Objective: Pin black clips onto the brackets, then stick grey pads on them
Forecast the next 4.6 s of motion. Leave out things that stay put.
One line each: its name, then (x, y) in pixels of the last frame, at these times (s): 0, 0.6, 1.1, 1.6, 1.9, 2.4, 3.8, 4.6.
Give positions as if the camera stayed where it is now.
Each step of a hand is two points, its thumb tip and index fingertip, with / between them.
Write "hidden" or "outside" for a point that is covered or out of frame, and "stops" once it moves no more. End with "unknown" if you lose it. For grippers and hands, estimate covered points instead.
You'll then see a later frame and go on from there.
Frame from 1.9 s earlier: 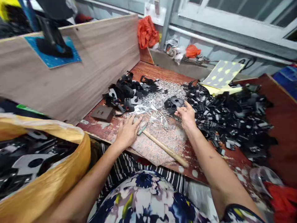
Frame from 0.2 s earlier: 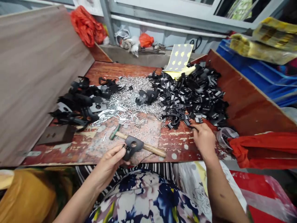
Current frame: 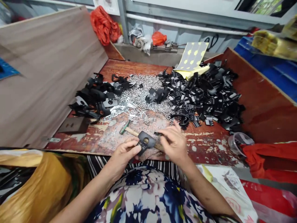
black bracket with round hole: (146, 141) (139, 144) (134, 141) (134, 143) (127, 135) (132, 137) (127, 142) (126, 141)
small black clip: (158, 134) (139, 149) (133, 146) (132, 149) (125, 142) (130, 144) (120, 151) (122, 151)
thin silver pin: hidden hidden hidden hidden hidden (142, 120) (144, 130) (125, 147)
left hand: (142, 146)/(142, 150) (139, 151)/(140, 156) (132, 148)/(135, 153) (132, 149)/(136, 150) (127, 144)/(129, 145) (130, 141)/(131, 146) (121, 146)/(121, 151) (123, 140)/(127, 145)
right hand: (166, 134)/(159, 133) (142, 147)/(134, 146) (141, 144)/(130, 141) (137, 151)/(130, 147) (146, 118)/(139, 119) (143, 121)/(143, 123) (146, 129)/(144, 132) (131, 144)/(129, 147)

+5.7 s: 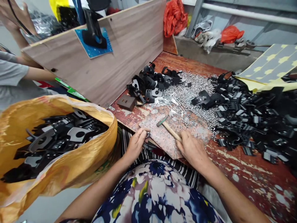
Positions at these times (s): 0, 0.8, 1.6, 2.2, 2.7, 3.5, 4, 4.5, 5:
wooden-handled hammer with green head: (173, 133) (169, 134) (178, 137) stops
black bracket with round hole: hidden hidden hidden (164, 128) (163, 125) (171, 136) (185, 138) (179, 137) (169, 133)
small black clip: hidden hidden hidden hidden (264, 154) (195, 136) (184, 144) (176, 143) (166, 138)
left hand: (146, 131)/(149, 133) (144, 129)/(148, 130) (159, 133)/(159, 133) (162, 139)/(163, 132) (167, 136)/(163, 133) (169, 138)/(164, 144) (188, 144)/(185, 146) (179, 143)/(178, 145) (168, 138)/(166, 140)
right hand: (180, 139)/(181, 138) (177, 139)/(173, 131) (166, 84)/(167, 85) (205, 142)/(199, 135) (259, 154)/(254, 149) (202, 139)/(194, 132) (189, 141)/(180, 136) (180, 143)/(173, 137) (179, 119)/(179, 121)

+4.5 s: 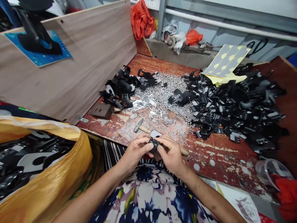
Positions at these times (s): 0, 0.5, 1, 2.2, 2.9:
black bracket with round hole: (155, 139) (146, 136) (154, 135) (145, 135) (145, 135)
small black clip: (154, 146) (144, 143) (153, 142) (139, 142) (139, 147)
thin silver pin: hidden (156, 119) (158, 135) (150, 135) hidden
left hand: (155, 145)/(156, 147) (145, 142)/(145, 144) (156, 139)/(151, 146) (138, 133)/(143, 139) (143, 137)/(142, 142)
right hand: (157, 144)/(149, 140) (158, 120)/(158, 122) (159, 136)/(158, 135) (155, 135)/(153, 138) (146, 147)/(137, 150)

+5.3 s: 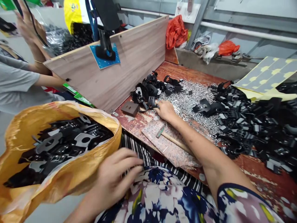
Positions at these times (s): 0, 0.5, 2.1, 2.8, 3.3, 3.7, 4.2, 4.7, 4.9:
black bracket with round hole: (154, 104) (158, 143) hidden (184, 146) (174, 145) (167, 141) (164, 137) (154, 134) (152, 139)
small black clip: hidden hidden (273, 160) (183, 151) (172, 150) (164, 146) (163, 145) (156, 145) (151, 150)
thin silver pin: hidden hidden hidden hidden hidden (175, 122) (164, 143) (157, 145) (154, 146)
left hand: (134, 165)/(141, 162) (157, 145)/(158, 140) unknown
right hand: (156, 108)/(157, 108) (168, 151)/(163, 150) (275, 164)/(271, 155) (188, 147)/(180, 145) (179, 149)/(171, 144) (177, 124)/(175, 126) (165, 144)/(163, 145) (161, 147)/(159, 149) (158, 146)/(158, 151)

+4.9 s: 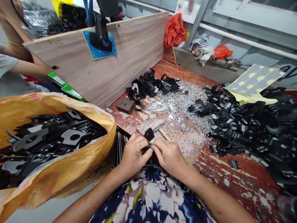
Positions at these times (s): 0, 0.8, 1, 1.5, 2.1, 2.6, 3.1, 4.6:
wooden-handled hammer with green head: (165, 135) (165, 135) (166, 136) (168, 139) (170, 141) (181, 140) (175, 145) (179, 146)
black bracket with round hole: (148, 136) (145, 133) (152, 133) (157, 134) (140, 153) (149, 150) (149, 150) hidden
small black clip: (147, 147) (139, 139) (145, 141) (141, 143) (136, 145) (149, 141) (149, 140) hidden
thin silver pin: (150, 144) (140, 136) hidden hidden hidden hidden hidden hidden
left hand: (151, 146)/(149, 153) (137, 132)/(141, 137) (147, 132)/(148, 136) (154, 136)/(151, 140) (138, 145)/(140, 141) (147, 137)/(148, 145) (147, 136)/(150, 142) (147, 139)/(150, 140)
right hand: (155, 144)/(154, 149) (163, 120)/(157, 121) (160, 140)/(151, 139) (152, 146)/(146, 148) (170, 151)/(174, 149) (190, 156)/(186, 144) (188, 158)/(186, 146) (174, 107)/(169, 100)

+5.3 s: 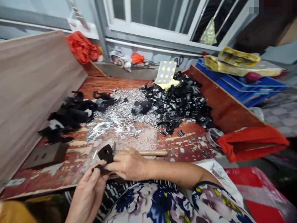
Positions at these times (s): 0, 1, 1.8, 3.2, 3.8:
black bracket with round hole: (105, 156) (130, 158) (134, 157) (106, 168) (78, 179)
small black clip: (181, 133) (149, 146) (132, 164) (95, 181) (49, 209)
left hand: (100, 165)/(102, 159) (129, 166)/(130, 169) (132, 163)/(136, 165) (108, 175)/(105, 186) (56, 194)/(73, 189)
right hand: (110, 172)/(105, 168) (154, 144)/(148, 145) (137, 162)/(126, 158) (114, 159)/(105, 160) (93, 153)/(89, 158)

